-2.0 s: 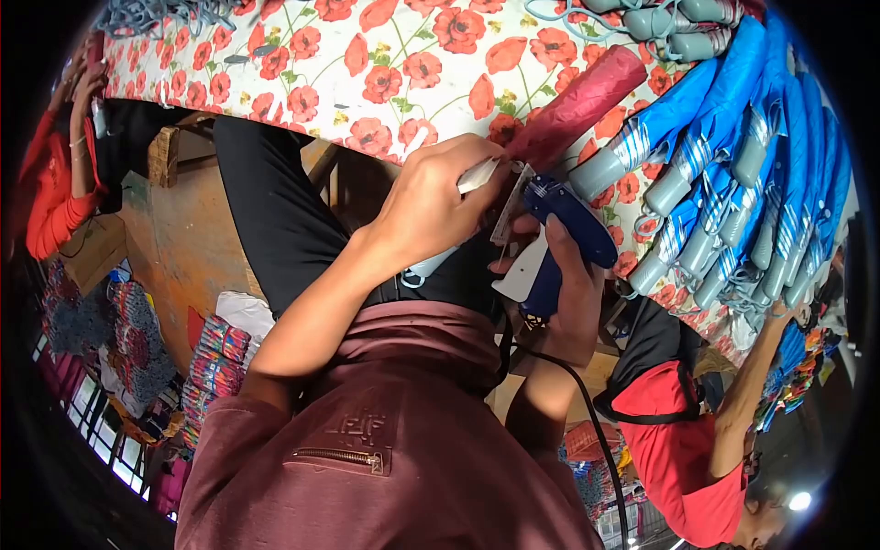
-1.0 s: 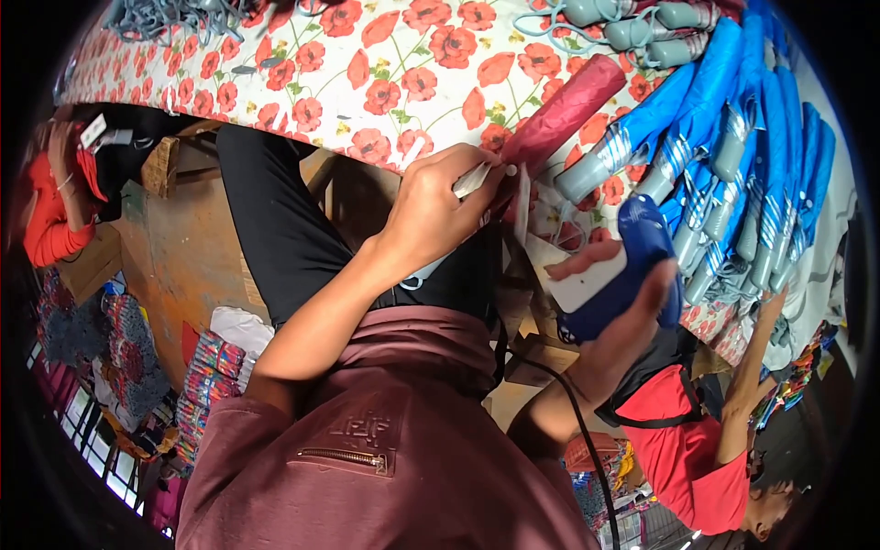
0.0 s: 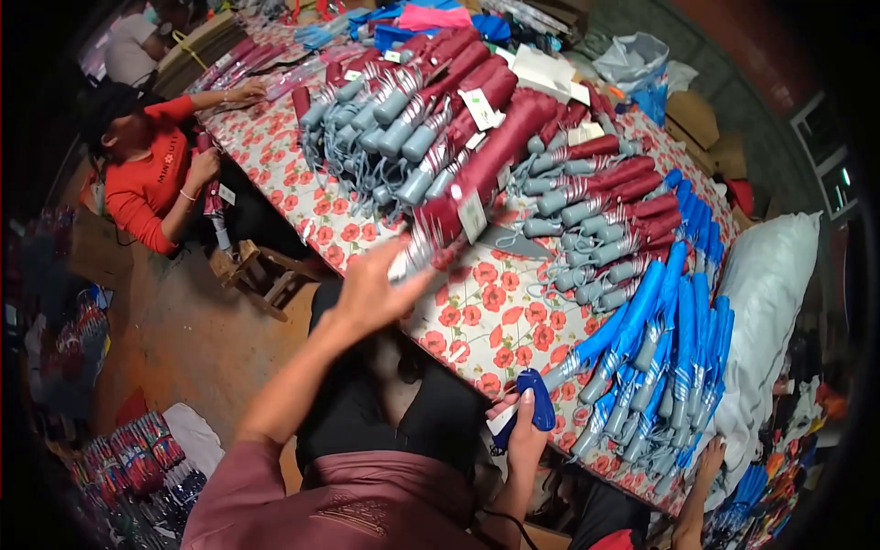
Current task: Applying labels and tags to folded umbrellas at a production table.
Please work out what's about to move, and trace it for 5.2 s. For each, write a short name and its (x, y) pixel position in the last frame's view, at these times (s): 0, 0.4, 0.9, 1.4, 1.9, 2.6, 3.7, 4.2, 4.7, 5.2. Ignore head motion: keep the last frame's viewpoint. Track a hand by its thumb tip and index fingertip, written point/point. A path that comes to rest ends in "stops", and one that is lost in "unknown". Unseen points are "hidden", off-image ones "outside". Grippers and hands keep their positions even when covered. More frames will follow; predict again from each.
blue tagging gun: (529, 406) (519, 405) (505, 391) (507, 399) (511, 418) (501, 425) (495, 432) (511, 461) (501, 460) (545, 461)
stack of paper tags: (400, 265) (396, 244) (391, 217) (386, 191) (432, 361) (434, 376) (449, 374) (462, 394) (446, 407) (467, 386)
maroon folded umbrella: (472, 186) (420, 63) (418, 62) (417, 63) hidden hidden hidden hidden hidden hidden
white paper tag with green logo: (472, 216) (445, 79) (422, 59) (426, 58) hidden hidden hidden hidden hidden hidden
white paper tag with green logo: hidden hidden hidden hidden (454, 359) (461, 376) (472, 375) (489, 396) (478, 402) (550, 443)
left hand: (422, 279)/(413, 255) (402, 101)/(398, 83) (387, 96)/(385, 94) (408, 195)/(416, 190) (449, 374)/(455, 361) (458, 385)/(456, 363) (468, 386)/(466, 376) (480, 408)/(479, 395) (470, 413)/(469, 403) (488, 392)/(488, 391)
right hand: (534, 390)/(511, 394) (520, 393)/(505, 393) (499, 384)/(486, 388) (497, 392)/(488, 391) (498, 417)/(489, 401) (487, 420)/(483, 397) (477, 439)/(495, 418) (492, 469)/(505, 445) (479, 470)/(490, 452) (527, 467)/(533, 464)

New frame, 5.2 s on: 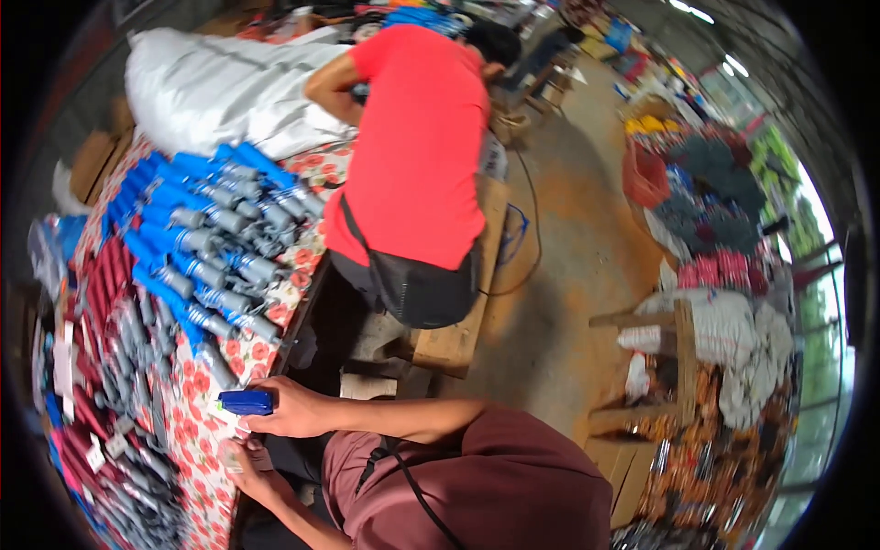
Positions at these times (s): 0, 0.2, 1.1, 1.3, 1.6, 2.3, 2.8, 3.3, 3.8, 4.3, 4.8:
blue tagging gun: (247, 401) (247, 383) (233, 404) (249, 400) (255, 412) (244, 424) (246, 374) (268, 375) (255, 373) (215, 375) (186, 386)
stack of paper tags: (232, 462) (272, 451) (222, 453) (236, 457) (243, 477) (252, 476) (215, 443) (202, 420) (192, 400) (278, 501) (297, 519)
maroon folded umbrella: hidden hidden hidden hidden hidden hidden (132, 356) (142, 334) (146, 371) (196, 443) (213, 473)
white paper tag with green logo: (223, 411) (217, 384) (204, 415) (220, 415) (228, 436) (236, 447) (239, 402) (260, 400) (249, 400) (216, 402) (189, 403)
left hand: (233, 444)/(236, 440) (272, 433)/(269, 428) (226, 437)/(231, 435) (246, 438)/(239, 432) (238, 457)/(235, 453) (247, 459)/(241, 453) (213, 429)/(215, 425) (170, 359)/(153, 360) (192, 392)/(185, 398) (277, 486)/(274, 481) (297, 506)/(286, 505)
right hand: (252, 423)/(254, 411) (251, 402)/(257, 393) (236, 431)/(235, 425) (246, 427)/(227, 405) (260, 440)/(241, 419) (250, 445)/(237, 436) (250, 402)/(242, 392) (266, 394)/(262, 387) (254, 394)/(253, 387) (209, 389)/(212, 383) (180, 398)/(187, 393)

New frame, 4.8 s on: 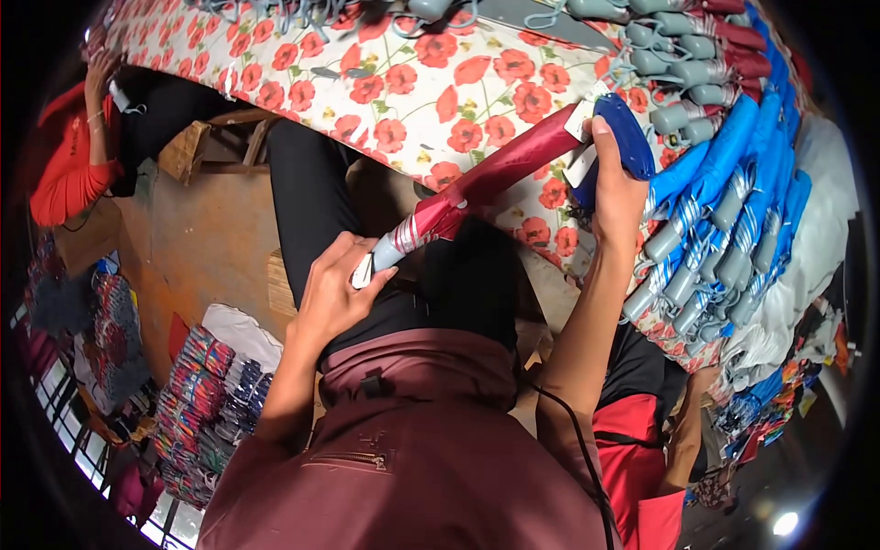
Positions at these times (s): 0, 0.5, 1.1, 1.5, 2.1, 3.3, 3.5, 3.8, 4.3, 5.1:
blue tagging gun: (616, 143) (599, 188) (546, 246) (535, 245) (515, 233) (574, 249) (566, 254) (565, 248) (558, 240) (541, 232)
stack of paper tags: (362, 271) (408, 261) (451, 197) (457, 201) (442, 196) (429, 231) (406, 210) (354, 163) (386, 169) (425, 177)
maroon folded umbrella: (474, 188) (483, 166) (490, 159) (491, 159) (487, 157) (490, 154) (494, 157) outside hidden hidden
white paper tag with green logo: (582, 121) (561, 143) (502, 215) (486, 219) (465, 202) (491, 201) (480, 163) (446, 62) hidden hidden
left hand: (387, 274)/(382, 249) (418, 263)/(415, 247) (472, 188)/(466, 177) (472, 189)/(471, 180) (464, 193)/(469, 182) (463, 238)/(439, 209) (456, 250)/(447, 221) (398, 162)/(381, 120) unknown
right hand: (602, 123)/(594, 120) (590, 166)/(586, 147) (539, 235)/(528, 207) (528, 233)/(512, 208) (512, 207)/(490, 204) (591, 232)/(551, 210) (572, 237)/(538, 223) (573, 229)/(535, 236) (553, 227)/(532, 229) (518, 215)/(502, 215)

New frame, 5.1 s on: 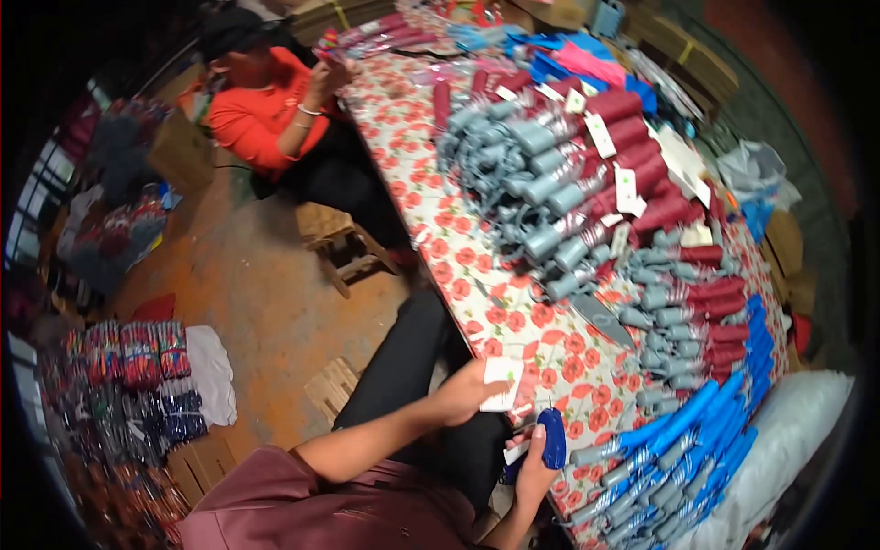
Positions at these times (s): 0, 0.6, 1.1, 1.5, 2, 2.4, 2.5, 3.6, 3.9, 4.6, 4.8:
blue tagging gun: (547, 440) (541, 447) (536, 454) (514, 474) (516, 472) (522, 464) (519, 459) (551, 459) (550, 461) (550, 470) (547, 468)
stack of paper tags: (500, 382) (491, 388) (473, 399) (452, 415) (456, 427) (468, 429) (463, 419) (507, 417) (504, 427) (502, 421) (504, 441)
white paper tag with green logo: hidden hidden hidden (490, 424) (491, 425) (502, 427) (496, 420) (528, 427) (536, 428) stops
left hand: (508, 387)/(524, 373) (497, 394)/(498, 376) (476, 411)/(484, 396) (474, 425)/(477, 413) (471, 427)/(482, 418) (476, 435)/(496, 426) (473, 433)/(494, 421) (521, 418)/(533, 407) (521, 432)/(532, 421) (521, 426)/(529, 416) (521, 434)/(532, 427)
right hand: (539, 426)/(528, 423) (537, 434)/(520, 436) (526, 445)/(512, 443) (497, 473)/(489, 461) (496, 462)/(500, 437) (496, 461)/(507, 437) (495, 459)/(503, 436) (535, 453)/(538, 437) (529, 454)/(541, 437) (529, 462)/(540, 446) (526, 459)/(538, 444)

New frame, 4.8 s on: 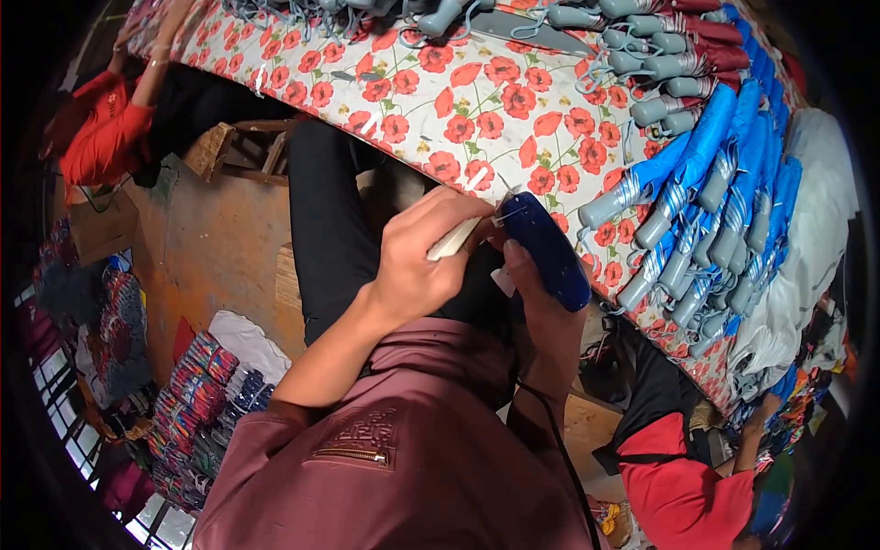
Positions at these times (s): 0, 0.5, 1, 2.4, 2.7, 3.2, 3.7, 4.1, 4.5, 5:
blue tagging gun: (543, 252) (572, 237) (571, 242) (586, 214) (629, 241) (557, 245) (548, 247) (539, 236) (535, 232) (607, 249)
stack of paper tags: (454, 238) (438, 148) (486, 123) (423, 247) (460, 194) (487, 201) (480, 203) (477, 204) (468, 203) (471, 198)
white paper tag with green logo: (500, 197) (536, 203) (542, 208) hidden (627, 204) (523, 217) (508, 227) (497, 212) (495, 209) (527, 201)
left hand: (476, 218)/(482, 201) (472, 139)/(468, 127) (523, 112)/(524, 114) (437, 253)/(428, 234) (486, 187)/(485, 168) (501, 201)/(495, 184) (496, 200)/(501, 187) (496, 202)/(503, 193) (488, 198)/(495, 188) (496, 200)/(495, 183)
right hand: (505, 250)/(514, 221) (538, 232)/(547, 212) (550, 238)/(557, 219) (586, 196)/(576, 183) (631, 217)/(629, 206) (552, 232)/(550, 214) (542, 240)/(538, 219) (534, 221)/(519, 213) (540, 215)/(503, 228) (633, 234)/(584, 227)

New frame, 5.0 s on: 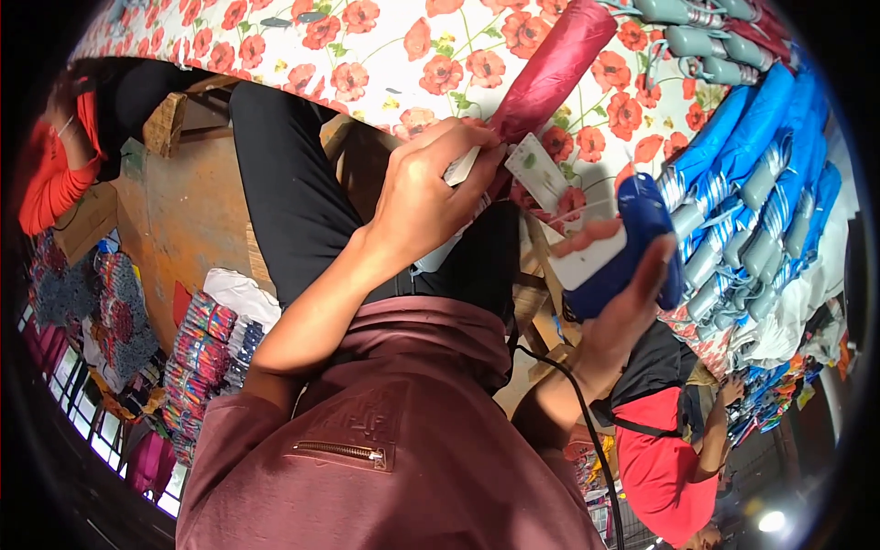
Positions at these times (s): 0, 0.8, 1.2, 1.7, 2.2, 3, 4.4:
blue tagging gun: (635, 250) (611, 232) (582, 221) (573, 219) (552, 278) (536, 283) (584, 223)
stack of paper tags: (461, 166) (390, 191) hidden (386, 168) (371, 204) (417, 229) hidden
maroon folded umbrella: (516, 121) (493, 53) hidden hidden hidden hidden hidden
white paper tag with green logo: hidden hidden hidden hidden (420, 191) (469, 228) hidden
left hand: (495, 169)/(495, 146) (424, 194)/(415, 150) unknown
right hand: (672, 241)/(609, 214) (582, 215)/(567, 182) (549, 215)/(533, 189) (538, 214)/(526, 190) (490, 275)/(492, 244) (481, 282)/(490, 233) (566, 232)/(568, 227)

